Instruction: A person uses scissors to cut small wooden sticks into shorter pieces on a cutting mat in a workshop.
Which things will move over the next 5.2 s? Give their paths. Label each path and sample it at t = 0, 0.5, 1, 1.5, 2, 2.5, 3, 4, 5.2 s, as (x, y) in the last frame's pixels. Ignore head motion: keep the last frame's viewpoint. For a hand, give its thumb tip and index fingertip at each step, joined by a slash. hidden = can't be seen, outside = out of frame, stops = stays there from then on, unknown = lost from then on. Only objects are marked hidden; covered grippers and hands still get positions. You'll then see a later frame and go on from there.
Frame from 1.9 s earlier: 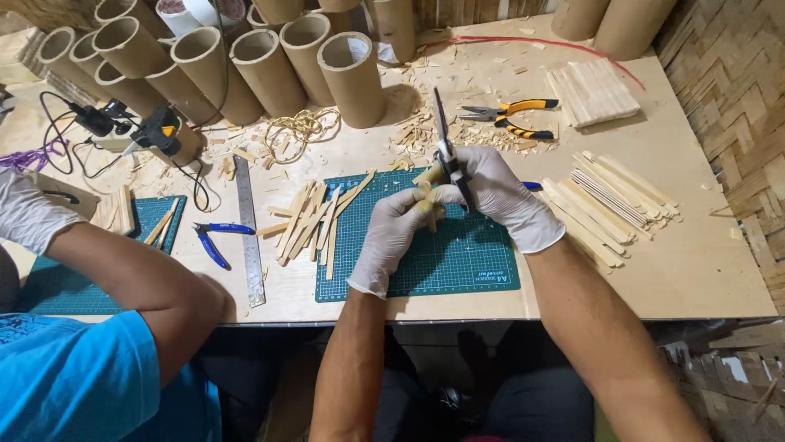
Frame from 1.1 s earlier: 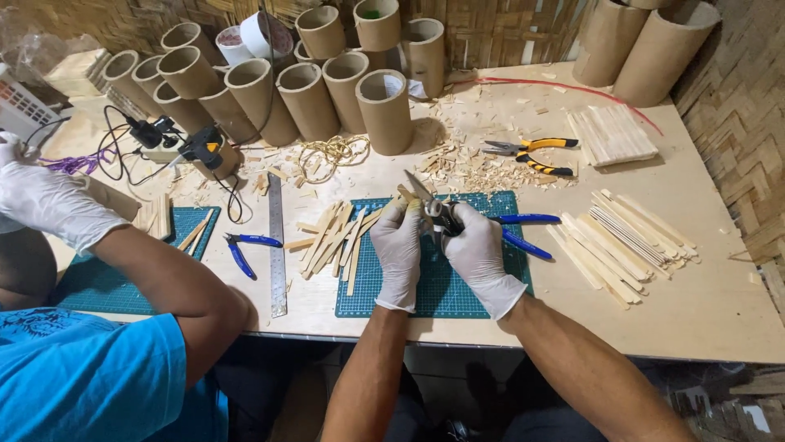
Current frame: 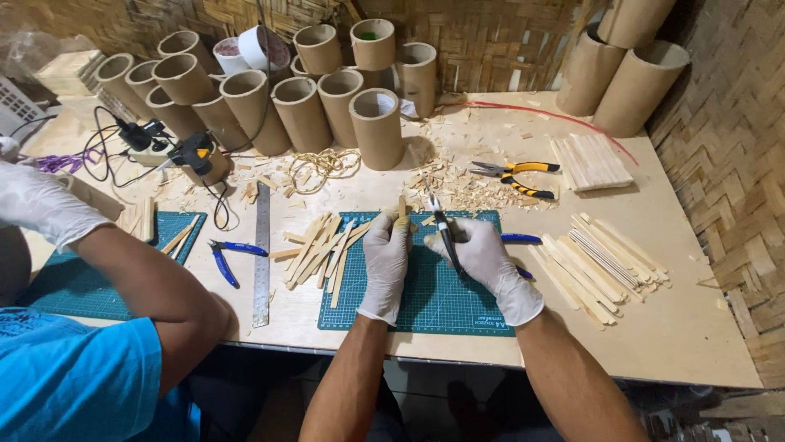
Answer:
black and white scissors: (442, 225) (424, 231) (419, 227) (418, 232) (420, 233) (420, 236) (420, 236) (422, 231) (579, 208)
left hand: (405, 213)/(410, 211) (401, 214)/(395, 201) (398, 215)/(394, 203) (394, 216)/(388, 203) (397, 216)/(389, 200) (401, 218)/(392, 200) (401, 219)/(390, 200) (407, 220)/(399, 204) (396, 211)/(391, 210)
right hand: (420, 244)/(436, 249) (410, 251)/(426, 262) (407, 254)/(422, 264) (405, 254)/(419, 264) (407, 255)/(420, 265) (405, 258)/(428, 270) (413, 254)/(431, 272) (413, 250)/(432, 268) (579, 231)/(585, 228)

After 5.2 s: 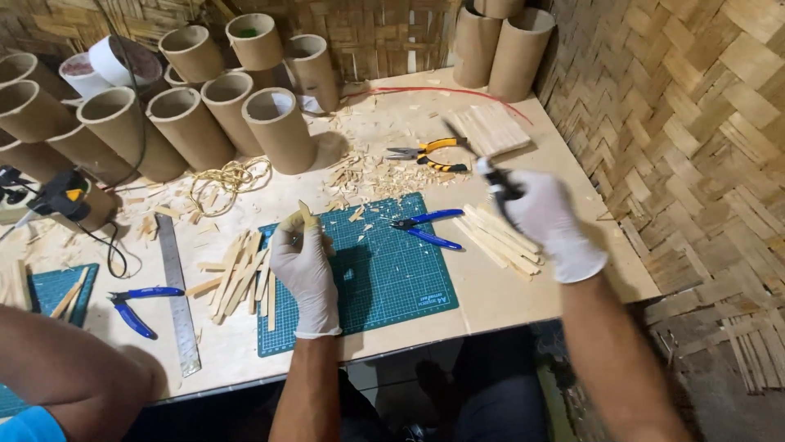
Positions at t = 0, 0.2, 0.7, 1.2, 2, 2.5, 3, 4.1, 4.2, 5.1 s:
black and white scissors: (489, 174) (519, 181) (534, 183) (553, 175) (504, 173) (390, 195) (384, 213) (390, 210) (387, 211) (360, 243)
tan pointed wooden stick: (308, 217) (307, 217) (244, 244) (342, 232) (359, 234) (349, 231) (351, 236) (360, 229) (359, 230) (317, 222)
pale flat wooden stick: (307, 215) (305, 215) (261, 246) (269, 257) stops
flat wooden stick: hidden hidden hidden hidden hidden (351, 229) (350, 233) (361, 227) (360, 227) (313, 221)
left hand: (315, 215)/(310, 214) (313, 213)/(308, 214) (252, 245)/(245, 249) (340, 215)/(338, 216) (353, 221)/(345, 220) (337, 217)/(332, 221) (348, 221)/(344, 221) (365, 230)/(365, 223) (361, 227)/(365, 227) (327, 217)/(332, 217)
right hand: (494, 196)/(498, 192) (540, 207)/(536, 196) (548, 210)/(549, 204) (546, 202)/(550, 200) (464, 210)/(480, 183) (357, 238)/(366, 220) (361, 254)/(366, 232) (366, 233)/(374, 216) (369, 231)/(377, 217) (363, 252)/(365, 243)

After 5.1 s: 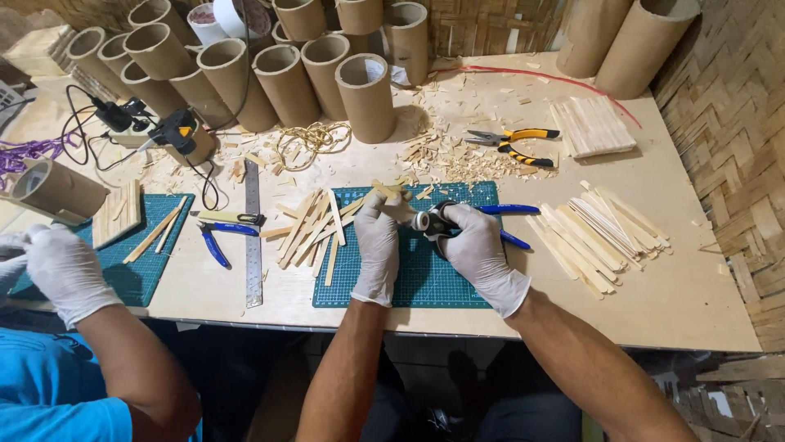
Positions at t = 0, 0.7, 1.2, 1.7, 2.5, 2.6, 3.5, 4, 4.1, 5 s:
black and white scissors: (426, 221) (415, 239) (441, 209) (430, 214) (424, 220) stops
tan pointed wooden stick: (389, 193) (385, 190) (401, 190) (401, 192) (400, 198) stops
flat wooden stick: (385, 190) (382, 186) (403, 188) (404, 189) (405, 196) stops
left hand: (400, 189)/(403, 190) (389, 187)/(394, 187) (401, 190)/(411, 197) (401, 195)/(411, 200) (398, 199)/(409, 206) (397, 199)/(407, 205) (400, 198)/(410, 208) (409, 199)/(417, 211) (407, 199)/(416, 211) (405, 205)/(411, 213)
right hand: (427, 230)/(430, 221) (420, 238)/(429, 231) (428, 239)/(439, 237) (418, 242)/(433, 248) (412, 247)/(431, 254) (412, 247)/(431, 254) (408, 246)/(436, 261) (408, 244)/(436, 256) (410, 243)/(437, 256) (408, 246)/(442, 263)

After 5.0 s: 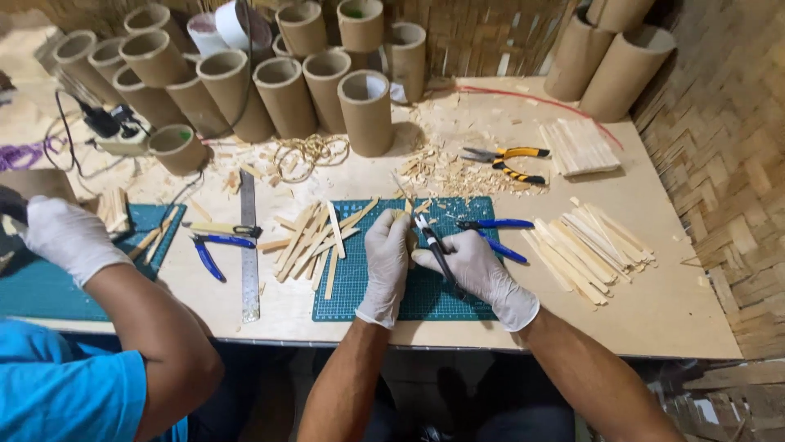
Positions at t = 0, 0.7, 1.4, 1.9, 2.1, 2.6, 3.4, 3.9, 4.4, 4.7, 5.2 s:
black and white scissors: (426, 230) (450, 234) (432, 246) (456, 256) stops
tan pointed wooden stick: (408, 210) (403, 205) (388, 202) (418, 214) (430, 228) (421, 226) hidden hidden hidden hidden (399, 204)
flat wooden stick: (408, 209) (402, 202) (386, 199) (417, 212) (430, 229) (452, 219) (352, 206) (321, 249) hidden hidden hidden
left hand: (407, 217)/(413, 224) (402, 209)/(412, 213) (384, 202)/(396, 196) (421, 213)/(424, 210) (433, 217)/(432, 209) (425, 216)/(413, 191) (411, 216)/(415, 205) (404, 208)/(417, 229) (369, 231)/(366, 227) (328, 217)/(321, 218) (397, 187)/(400, 182)
right hand: (412, 257)/(444, 274) (422, 248)/(437, 258) (452, 270)/(458, 262) (420, 210)/(421, 196) (427, 210)/(430, 198) (450, 195)/(449, 173) (370, 175)/(378, 139) (555, 206)/(558, 195) (567, 245)/(576, 243) (577, 243)/(586, 244) (582, 242)/(594, 245)

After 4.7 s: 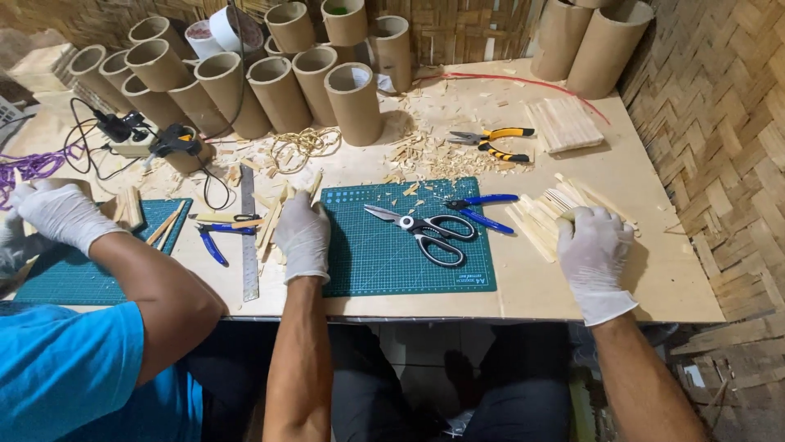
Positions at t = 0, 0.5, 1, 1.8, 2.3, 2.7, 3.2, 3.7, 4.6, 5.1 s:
tan pointed wooden stick: hidden (381, 187) (391, 186) (400, 201) (389, 229) (390, 233) (383, 235) (385, 232) (387, 224) (374, 219)
flat wooden stick: hidden (559, 208) (510, 193) (401, 203) (390, 230) (392, 234) (384, 235) (386, 232) (387, 221) (372, 215)
left hand: (319, 204)/(313, 205) (378, 171)/(381, 166) (400, 188)/(397, 181) (397, 188)/(393, 180) (387, 222)/(383, 210) (395, 228)/(394, 215) (389, 229)/(388, 222) (390, 229)/(389, 220) (391, 228)/(390, 220) (378, 215)/(389, 219)
right hand: (559, 219)/(568, 219) (565, 218)/(576, 220) (507, 196)/(505, 189) (398, 199)/(396, 184) (394, 227)/(383, 217) (392, 234)/(385, 219) (386, 250)/(389, 240) (387, 250)/(391, 242) (389, 243)/(394, 238) (423, 196)/(435, 165)

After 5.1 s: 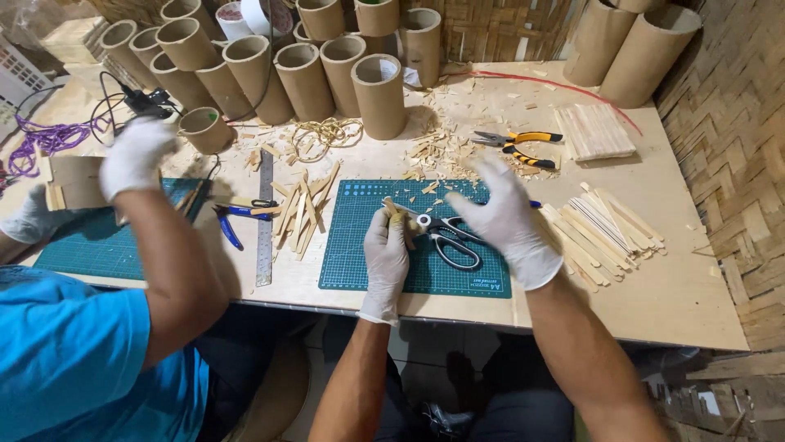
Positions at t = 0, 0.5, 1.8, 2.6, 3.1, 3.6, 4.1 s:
black and white scissors: (434, 227) (434, 227) (436, 217) (442, 185) (450, 192) (447, 188) (425, 200)
tan pointed wooden stick: (395, 214) (396, 197) (370, 202) (380, 201) (384, 202) (387, 199) (401, 200)
flat wooden stick: (392, 210) (396, 193) (369, 198) (379, 197) (384, 198) (386, 195) (401, 196)
left hand: (399, 210)/(410, 216) (400, 197)/(409, 199) (368, 201)/(385, 207) (375, 194)/(389, 197) (380, 198)/(395, 205) (381, 196)/(395, 204) (398, 200)/(408, 209)
right hand: (447, 194)/(462, 164) (461, 228)/(459, 218) (446, 244)/(455, 233) (434, 236)/(433, 228) (431, 245)/(443, 213) (429, 237)/(429, 211) (430, 235)/(426, 225)

